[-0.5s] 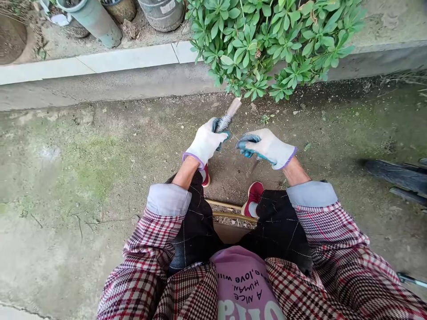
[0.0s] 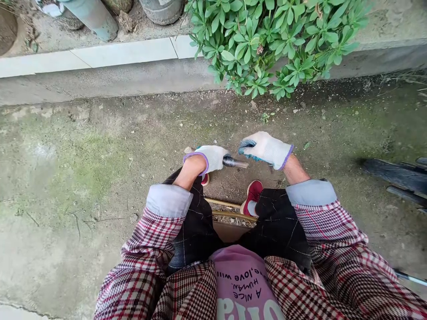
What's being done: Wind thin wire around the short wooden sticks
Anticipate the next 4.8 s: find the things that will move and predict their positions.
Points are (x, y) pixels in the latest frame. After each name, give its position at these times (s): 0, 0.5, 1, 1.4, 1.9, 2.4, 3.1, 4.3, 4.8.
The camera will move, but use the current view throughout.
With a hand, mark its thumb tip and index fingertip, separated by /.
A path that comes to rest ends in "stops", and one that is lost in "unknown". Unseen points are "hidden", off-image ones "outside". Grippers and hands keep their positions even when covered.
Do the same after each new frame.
thick wooden stick with wire coil: (227, 126) (234, 129) (235, 127) (223, 116) (193, 100) (194, 102) (226, 123) (235, 133) (230, 134)
thin wooden stick with wire wrap: (253, 160) (252, 154) (237, 151) (240, 139) (241, 137) (251, 122) (254, 125) hidden (276, 113)
right hand: (243, 151)/(243, 155) (244, 134)/(244, 130) (236, 148)/(234, 133) (226, 146)/(228, 143) (232, 141)/(233, 133) (241, 125)/(242, 129) (243, 131)/(251, 133) unknown

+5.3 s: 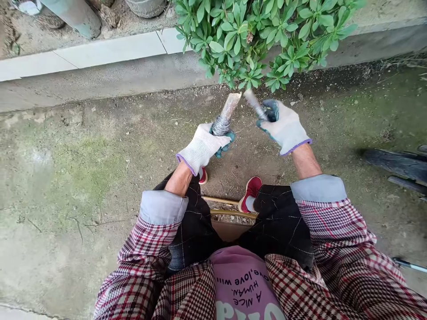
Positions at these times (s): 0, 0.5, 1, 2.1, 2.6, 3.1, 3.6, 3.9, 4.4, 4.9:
thick wooden stick with wire coil: (220, 127) (219, 127) hidden (223, 128) (227, 137) (215, 119) (206, 114) (225, 122) (233, 138) (242, 150)
thin wooden stick with wire wrap: (263, 114) (240, 128) hidden (246, 155) (232, 154) (246, 149) (239, 154) (237, 153) (228, 162) (218, 173)
right hand: (260, 122)/(263, 109) (234, 139)/(232, 132) (235, 137)/(236, 138) (236, 139)/(236, 141) (234, 141)/(242, 145) (246, 133)/(246, 137) (243, 137)/(242, 139) (256, 124)/(249, 114) (248, 145)/(244, 133) (250, 144)/(248, 131)

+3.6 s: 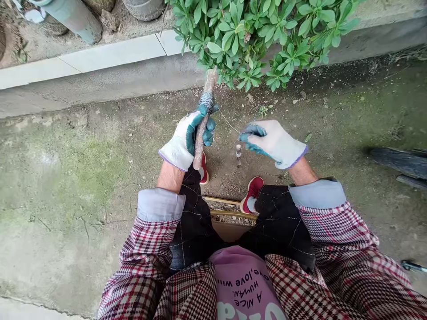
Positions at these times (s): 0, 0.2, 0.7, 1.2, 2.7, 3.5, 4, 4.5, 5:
thick wooden stick with wire coil: (204, 116) (223, 123) (232, 139) (240, 152) (228, 145) (220, 143) (228, 137) (226, 155) (223, 128)
thin wooden stick with wire wrap: (238, 155) (236, 154) (227, 163) (217, 175) (245, 164) (245, 177) (252, 172) (259, 167) (231, 172)
left hand: (213, 110)/(218, 111) (228, 133)/(227, 125) (231, 149)/(235, 135) (242, 162)/(240, 156) (236, 156)/(230, 155) (219, 144)/(220, 144) (236, 147)/(232, 147) (222, 155)/(224, 156) (232, 141)/(231, 138)
right hand: (242, 138)/(241, 140) (254, 124)/(248, 114) (247, 145)/(243, 134) (248, 145)/(246, 132) (242, 144)/(243, 148) (237, 153)/(238, 157) (243, 140)/(245, 144) (242, 155)/(244, 159) (235, 142)/(234, 152)

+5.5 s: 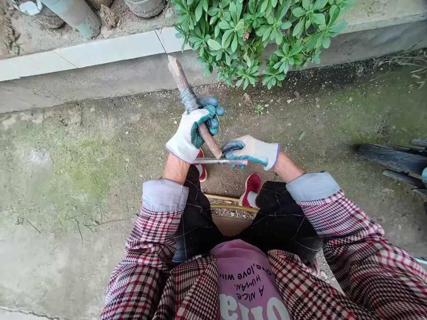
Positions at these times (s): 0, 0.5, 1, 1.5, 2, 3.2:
thick wooden stick with wire coil: (193, 107) (203, 108) (159, 106) (163, 128) (110, 183) (64, 249)
thin wooden stick with wire wrap: (220, 162) (216, 162) (251, 125) (328, 114) (352, 175) (256, 215)
left hand: (213, 110)/(212, 99) (220, 117)/(221, 107) (178, 99)/(169, 94) (175, 126)/(170, 120) (121, 177)/(115, 168) (77, 236)/(69, 235)
right hand: (226, 158)/(221, 153) (218, 162)/(216, 154) (236, 123)/(238, 128) (328, 106)/(329, 101) (349, 159)/(348, 150) (239, 215)/(246, 209)

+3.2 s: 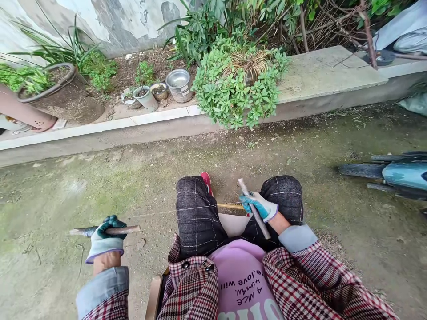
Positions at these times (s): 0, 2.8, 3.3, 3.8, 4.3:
thick wooden stick with wire coil: (104, 231) hidden hidden (112, 207) (219, 209)
thin wooden stick with wire wrap: (254, 208) (323, 139) (289, 138) (250, 137) (250, 137)
right hand: (238, 200)/(244, 200) (329, 125)/(338, 132) unknown

